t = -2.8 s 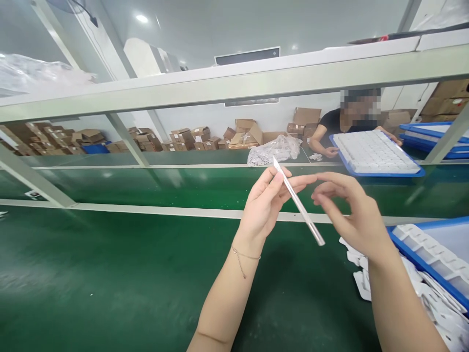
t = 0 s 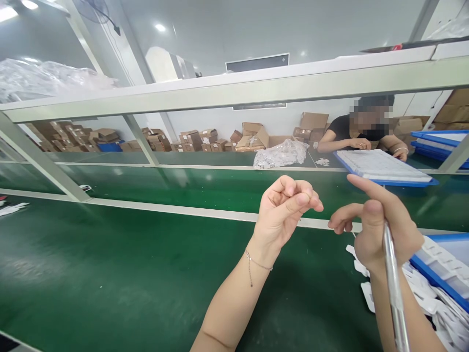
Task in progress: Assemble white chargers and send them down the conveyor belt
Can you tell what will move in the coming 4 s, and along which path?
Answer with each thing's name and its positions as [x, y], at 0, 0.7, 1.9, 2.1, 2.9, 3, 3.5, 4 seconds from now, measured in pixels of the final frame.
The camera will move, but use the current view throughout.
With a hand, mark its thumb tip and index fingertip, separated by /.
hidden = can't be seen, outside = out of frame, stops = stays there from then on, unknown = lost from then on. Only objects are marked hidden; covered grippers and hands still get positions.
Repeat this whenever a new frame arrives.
silver craft knife: [394, 284] [346, 232] [385, 177] [387, 179] [408, 197] [412, 197] [411, 198] [407, 196]
left hand: [318, 190]/[291, 199] [353, 246]/[336, 266] [262, 167]/[282, 174] [267, 172]/[274, 179] [371, 253]/[382, 256] [369, 251]/[379, 258] [368, 251]/[378, 256] [368, 250]/[366, 251]
right hand: [365, 199]/[348, 174] [340, 187]/[332, 168] [403, 185]/[407, 179] [404, 182]/[408, 180] [432, 171]/[408, 196] [435, 171]/[408, 195] [434, 171]/[407, 195] [428, 170]/[403, 194]

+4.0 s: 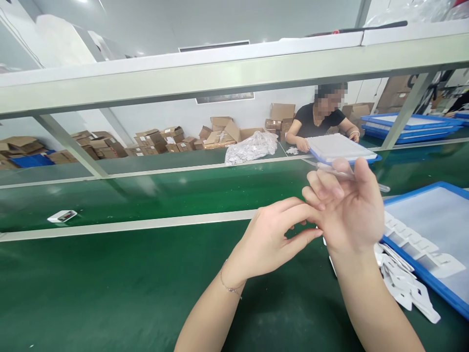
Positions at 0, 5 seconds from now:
silver craft knife: [346, 176] [297, 270]

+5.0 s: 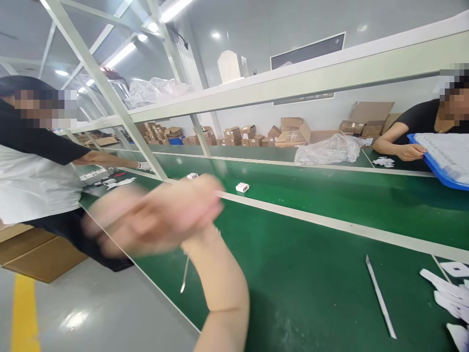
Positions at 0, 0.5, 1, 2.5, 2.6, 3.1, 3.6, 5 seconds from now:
white charger body: [243, 188] [251, 188] [330, 186] [409, 252] [413, 254] [427, 283] [421, 269] [463, 311]
white charger end cap: hidden hidden outside [435, 258] [436, 262] [465, 298] [449, 280] [429, 260]

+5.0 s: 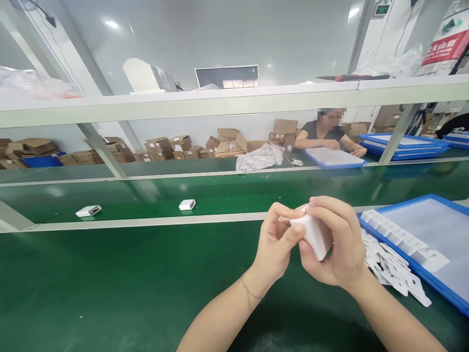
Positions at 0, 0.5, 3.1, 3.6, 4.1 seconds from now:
white charger body: [314, 235] [297, 229] outside [423, 255] hidden
right hand: [300, 236]/[303, 213] [309, 223]/[293, 220] [464, 284]/[451, 258] [434, 263]/[427, 242] [272, 206]/[267, 197]

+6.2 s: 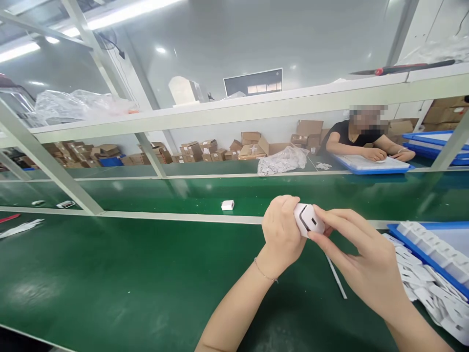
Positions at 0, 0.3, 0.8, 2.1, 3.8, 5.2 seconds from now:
white charger body: [303, 219] [306, 218] [305, 221] [299, 219] outside hidden
white charger body: [228, 205] [228, 205] [228, 205] [228, 205] [305, 206] [308, 208]
white charger end cap: [313, 220] [313, 220] [311, 222] [299, 219] hidden hidden
left hand: [305, 210]/[303, 199] [306, 208]/[307, 201] [318, 222]/[308, 224] [325, 224]/[300, 205] [308, 208]/[304, 201] [330, 236]/[314, 186]
right hand: [317, 232]/[311, 213] [318, 228]/[309, 211] [314, 233]/[306, 214] [315, 234]/[301, 200] outside [359, 223]/[359, 220]

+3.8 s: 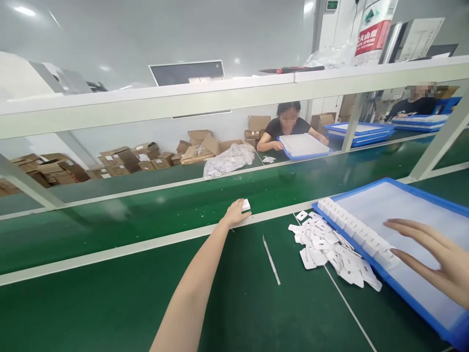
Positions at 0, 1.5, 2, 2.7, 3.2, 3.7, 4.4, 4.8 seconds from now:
silver craft knife: [271, 260] [271, 260] [271, 260] [273, 213] [245, 230] [221, 242] [240, 225] [233, 270]
white charger body: [245, 205] [86, 267] [151, 246] [171, 269] [193, 254] [193, 248] [177, 242] [129, 241]
white charger end cap: hidden [294, 208] [292, 212] [282, 231] [278, 239] [270, 244] [294, 219] [274, 211]
left hand: [251, 206]/[247, 200] [210, 258]/[169, 208] [221, 246]/[205, 207] [222, 289]/[218, 224] [232, 277]/[231, 216] [233, 271]/[227, 212] [219, 249]/[215, 208] [195, 244]/[170, 203]
right hand: [394, 252]/[382, 226] [292, 209]/[293, 206] [275, 219]/[277, 222] [302, 193]/[299, 198] [266, 215]/[264, 216] [257, 222]/[252, 222] [258, 206]/[249, 205] [242, 253]/[236, 263]

